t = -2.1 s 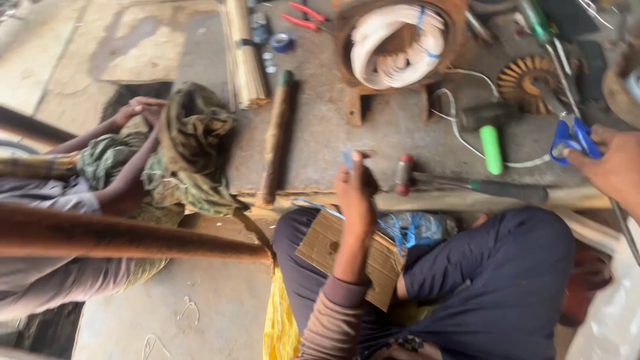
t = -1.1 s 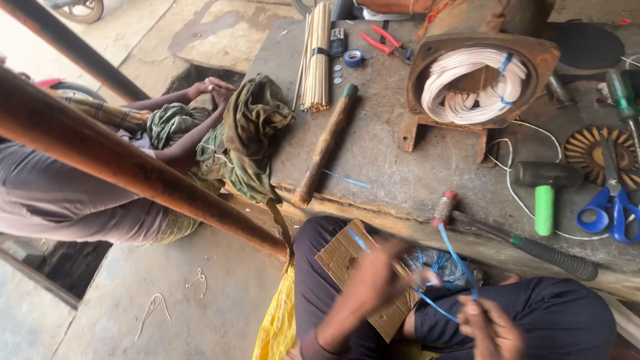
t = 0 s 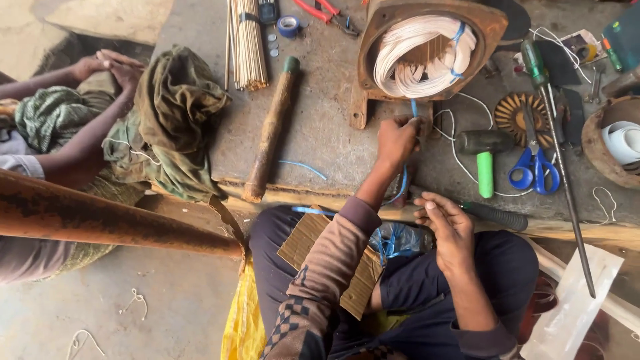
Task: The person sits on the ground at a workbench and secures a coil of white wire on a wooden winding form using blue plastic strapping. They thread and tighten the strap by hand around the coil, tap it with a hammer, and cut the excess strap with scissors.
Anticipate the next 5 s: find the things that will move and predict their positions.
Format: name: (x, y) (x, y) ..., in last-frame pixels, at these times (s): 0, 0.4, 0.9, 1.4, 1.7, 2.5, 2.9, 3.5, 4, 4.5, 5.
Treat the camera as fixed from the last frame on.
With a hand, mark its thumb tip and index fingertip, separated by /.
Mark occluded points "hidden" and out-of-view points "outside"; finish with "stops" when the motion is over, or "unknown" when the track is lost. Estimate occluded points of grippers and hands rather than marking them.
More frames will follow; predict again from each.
long blue plastic strap: (404, 180) (408, 181) (431, 172) (441, 157) (442, 160) (440, 165) (444, 173) (474, 168) (466, 256) (437, 237) (430, 229)
left hand: (417, 119)/(422, 124) (427, 115)/(430, 117) (425, 98)/(431, 96) (429, 103)/(445, 99) (429, 100)/(448, 100) (422, 110)/(437, 102) (424, 107)/(431, 111) (438, 99)/(454, 100) (461, 268)/(456, 280) (433, 246)/(431, 260) (429, 237)/(428, 251)
right hand: (428, 206)/(424, 194) (435, 178)/(440, 163) (438, 93)/(435, 67) (438, 152)/(445, 126) (445, 166)/(452, 141) (443, 139)/(451, 113) (444, 127)/(457, 108) (487, 184)/(471, 195) (519, 241)/(513, 229) (467, 231)/(489, 215) (466, 229)/(490, 217)

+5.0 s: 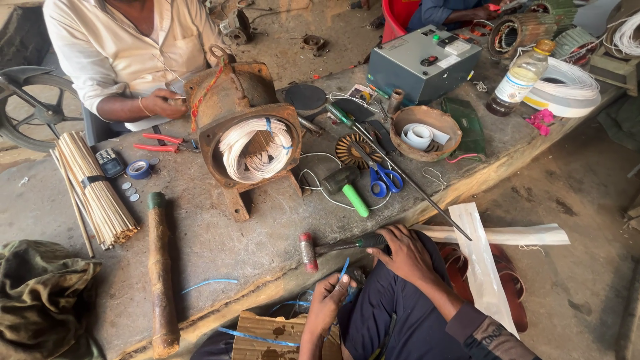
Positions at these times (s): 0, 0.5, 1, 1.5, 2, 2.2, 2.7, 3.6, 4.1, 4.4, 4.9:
long blue plastic strap: (344, 269) (335, 266) (332, 266) (331, 266) (328, 265) (326, 264) (327, 265) (318, 262) (324, 276) (333, 273) (331, 235)
red-headed hammer with dark grip: (357, 243) (357, 243) (357, 243) (357, 243) (357, 243) (357, 243) (355, 245) (369, 231) (382, 153) (376, 166) (376, 166)
left hand: (347, 276)/(354, 288) (339, 272)/(348, 285) (337, 272)/(347, 284) (336, 272)/(345, 285) (335, 271)/(346, 284) (333, 270)/(346, 283) (333, 271)/(346, 284) (326, 271)/(343, 281) (328, 272)/(337, 279) (343, 280)/(349, 281) (318, 249)/(311, 261)
right hand: (370, 251)/(379, 231) (369, 250)/(379, 231) (368, 250)/(378, 230) (368, 252)/(378, 232) (368, 253)/(380, 233) (368, 253)/(379, 233) (369, 254)/(379, 233) (382, 239)/(396, 229) (397, 165)/(414, 155) (344, 252)/(342, 238) (328, 241)/(329, 243)

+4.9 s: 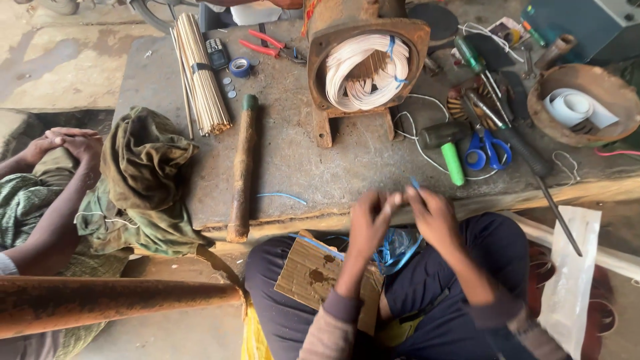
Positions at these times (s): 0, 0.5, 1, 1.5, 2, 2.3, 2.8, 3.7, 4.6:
long blue plastic strap: (416, 188) (387, 208) (375, 187) (356, 184) (359, 161) (352, 171) (362, 182) (400, 161) (422, 183)
left hand: (398, 198)/(385, 207) (369, 140)/(365, 146) (373, 133)/(372, 135) (358, 113)/(357, 121) (345, 126)/(346, 135) (344, 118)/(346, 126) (355, 116)/(356, 117) (384, 115)/(384, 109) (384, 124)/(388, 125)
right hand: (410, 193)/(408, 195) (373, 158)/(374, 153) (382, 144)/(373, 156) (374, 146)/(368, 155) (371, 155)/(365, 158) (379, 158)/(373, 160) (381, 156)/(377, 157) (387, 148)/(391, 147) (436, 219)/(439, 217)

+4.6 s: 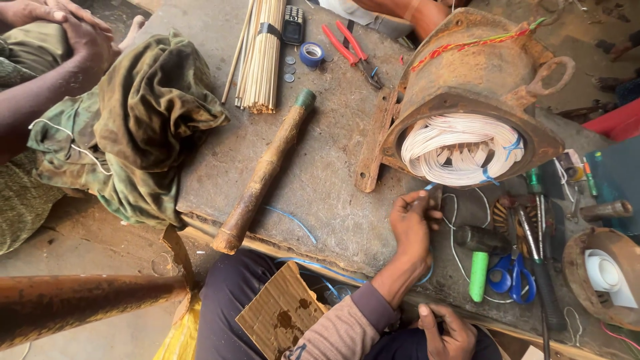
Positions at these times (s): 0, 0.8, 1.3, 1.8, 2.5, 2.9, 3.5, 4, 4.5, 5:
long blue plastic strap: (430, 272) (422, 270) (439, 265) (430, 280) (459, 262) (461, 261) (459, 268) (462, 269) (460, 274) (455, 271)
left hand: (423, 193)/(424, 195) (433, 205)/(441, 205) (433, 200)/(436, 199) (434, 221)/(438, 221) (451, 187)/(459, 198) (453, 188)/(457, 195) (449, 189)/(458, 197) (447, 190)/(455, 194) (451, 192)/(456, 198) (444, 187)/(452, 190)
right hand: (422, 309)/(425, 308) (444, 284)/(441, 284) (441, 204)/(433, 209) (438, 239)/(432, 240) (473, 204)/(466, 212) (469, 193)/(466, 206) (477, 200)/(474, 212) (474, 198)/(470, 211) (466, 201)/(465, 214) (461, 195)/(457, 208)

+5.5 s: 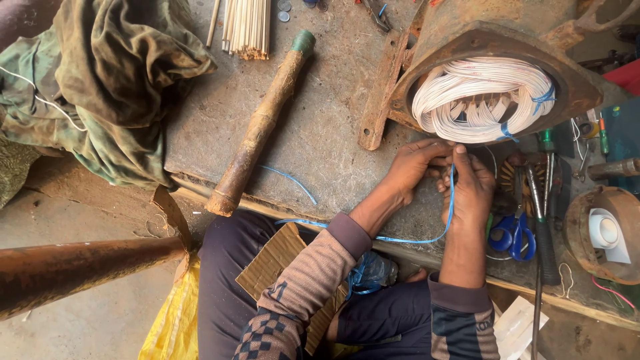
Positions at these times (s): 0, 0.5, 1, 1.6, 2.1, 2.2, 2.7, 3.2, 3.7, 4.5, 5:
long blue plastic strap: (447, 227) (443, 226) (452, 218) (432, 217) (422, 221) (424, 222) (410, 272) (431, 197) (339, 200) (321, 183) (306, 176)
left hand: (445, 147)/(454, 146) (448, 144)/(453, 148) (458, 140)/(462, 136) (453, 142)/(446, 137) (443, 138)/(442, 139) (443, 140)/(443, 141) (468, 192)/(470, 187) (417, 210)/(416, 200) (389, 122)/(400, 107) (403, 83)/(391, 93) (389, 82)/(377, 96)
right hand: (460, 147)/(452, 159) (467, 156)/(469, 164) (447, 183)/(473, 191) (438, 240)/(434, 235) (494, 253)/(491, 251) (495, 255)/(494, 254) (473, 234)/(473, 223) (401, 212)/(397, 209) (392, 237)/(391, 229) (390, 243)/(387, 234) (384, 242)/(381, 235)

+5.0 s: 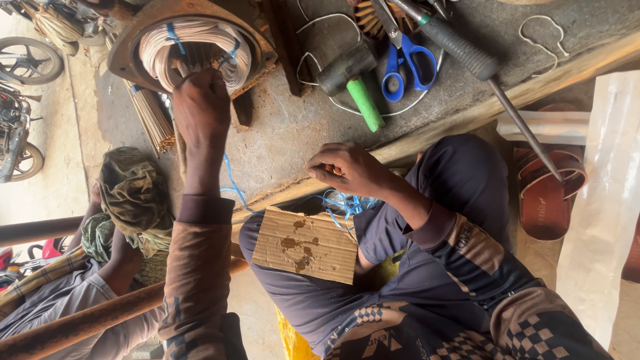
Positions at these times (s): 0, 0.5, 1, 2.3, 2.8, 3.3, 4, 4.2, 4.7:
blue-handled scissors: (398, 44) (398, 44) (398, 44) (398, 44) (398, 44) (398, 44) (394, 65) (348, 75) (328, 114)
long blue plastic strap: (231, 178) (234, 176) (225, 177) (238, 175) (234, 166) (241, 164) (238, 161) (237, 160) (245, 156)
left hand: (211, 74)/(220, 87) (230, 87)/(232, 94) (208, 68)/(212, 55) (213, 74)/(218, 84) (215, 67)/(223, 70) (219, 72)/(231, 68) (212, 62)/(221, 64) (220, 61)/(224, 63) (218, 65)/(225, 63)
right hand: (311, 174)/(310, 170) (309, 177)/(308, 172) (309, 179)/(308, 173) (310, 178)/(309, 172) (310, 172)/(310, 168) (377, 97)/(398, 43) (385, 104)/(407, 61) (356, 124)/(364, 75) (330, 159)/(336, 115)

